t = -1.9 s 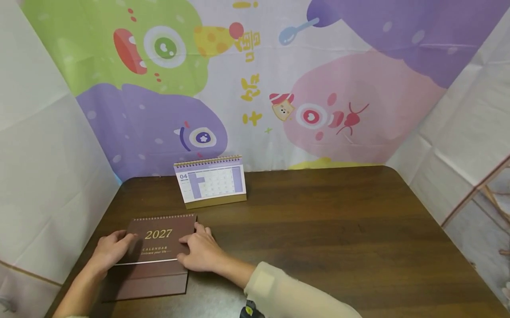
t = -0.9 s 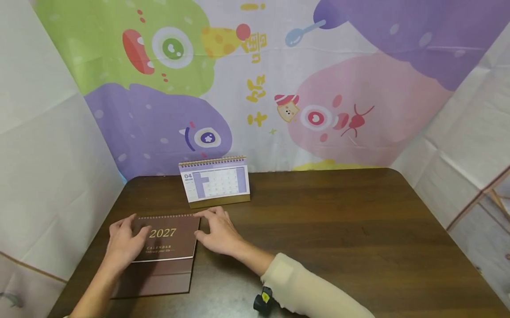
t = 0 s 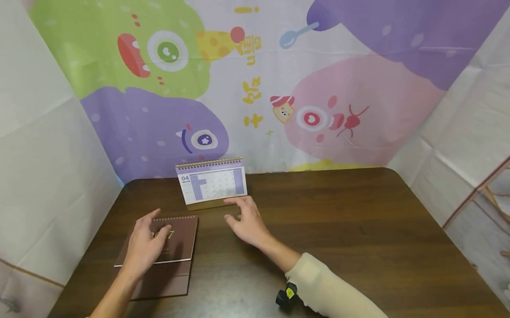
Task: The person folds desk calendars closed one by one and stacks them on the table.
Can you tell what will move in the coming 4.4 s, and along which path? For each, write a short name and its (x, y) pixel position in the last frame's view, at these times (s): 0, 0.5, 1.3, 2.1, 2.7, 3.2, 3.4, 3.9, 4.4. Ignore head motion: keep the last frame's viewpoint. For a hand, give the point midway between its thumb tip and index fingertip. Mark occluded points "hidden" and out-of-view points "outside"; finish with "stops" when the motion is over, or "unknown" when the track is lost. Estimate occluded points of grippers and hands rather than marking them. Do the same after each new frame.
left hand: (167, 214) (179, 209) (187, 194) (185, 186) (189, 186) (188, 185) (189, 185) (190, 183) (193, 180)
right hand: (225, 207) (236, 193) (243, 178) (239, 171) (239, 170) (239, 170) (240, 170) (242, 173) (245, 177)

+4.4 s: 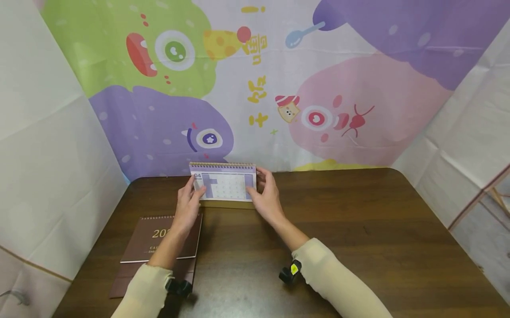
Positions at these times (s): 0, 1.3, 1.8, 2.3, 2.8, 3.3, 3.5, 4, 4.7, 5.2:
left hand: (198, 179) (205, 181) (208, 179) (211, 177) (213, 177) (217, 179) (217, 180) (219, 178) (218, 172) (223, 171)
right hand: (250, 176) (252, 176) (253, 178) (252, 184) (253, 187) (254, 190) (254, 191) (252, 195) (255, 192) (256, 199)

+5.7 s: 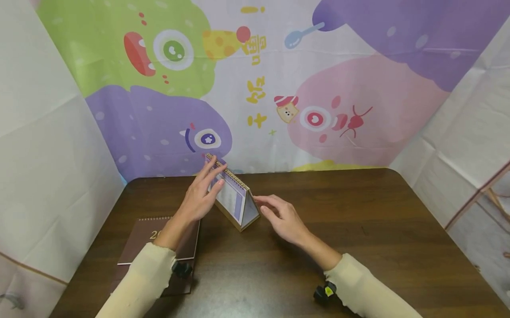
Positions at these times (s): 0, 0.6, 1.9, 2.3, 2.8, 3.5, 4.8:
right hand: (254, 201) (256, 202) (258, 204) (259, 202) (258, 203) (257, 201) (266, 181)

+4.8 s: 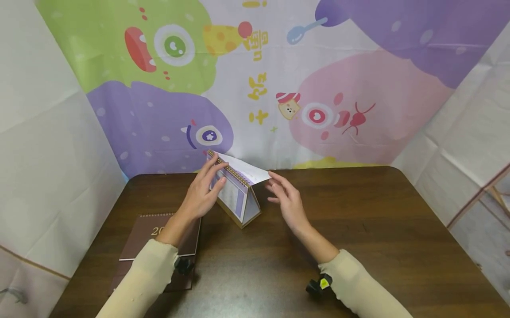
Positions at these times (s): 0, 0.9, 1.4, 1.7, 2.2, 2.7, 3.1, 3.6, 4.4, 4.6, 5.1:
left hand: (226, 171) (215, 161) (184, 137) (182, 139) (170, 145) (167, 151) (163, 150) (173, 155) (203, 168) (204, 167) (201, 163)
right hand: (267, 178) (249, 176) (243, 186) (242, 190) (242, 193) (242, 194) (241, 196) (241, 200) (241, 209) (241, 210) (251, 211)

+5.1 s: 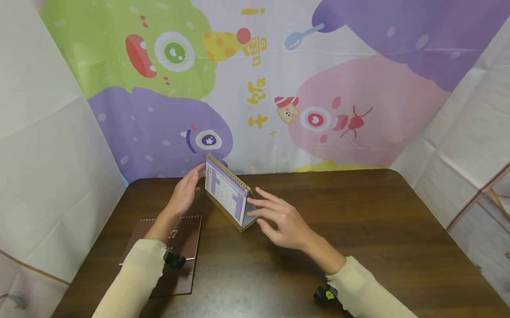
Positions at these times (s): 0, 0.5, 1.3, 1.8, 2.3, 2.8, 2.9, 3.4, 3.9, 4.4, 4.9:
left hand: (201, 167) (208, 164) (220, 170) (220, 170) (220, 170) (220, 169) (220, 169) (220, 169) (220, 169) (216, 163) (214, 162)
right hand: (251, 215) (260, 201) (258, 200) (258, 200) (258, 199) (260, 196) (260, 196) (262, 194) (262, 191) (261, 188) (262, 184)

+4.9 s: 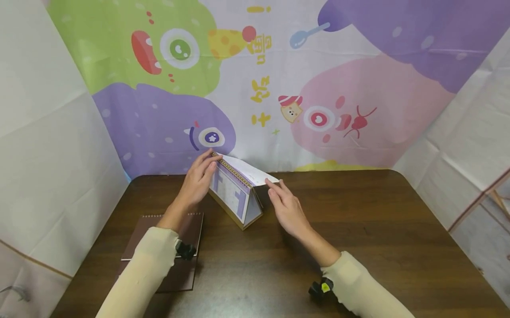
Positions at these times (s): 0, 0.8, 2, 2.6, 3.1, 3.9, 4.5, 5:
white and purple spiral desk calendar: (233, 189) (233, 187) (232, 183) (229, 186) (226, 185) (222, 188) (223, 190) (225, 192)
left hand: (217, 160) (215, 155) (207, 141) (196, 135) (181, 142) (170, 157) (177, 168) (189, 171)
right hand: (264, 183) (261, 175) (250, 178) (241, 190) (238, 198) (237, 207) (238, 211) (240, 217)

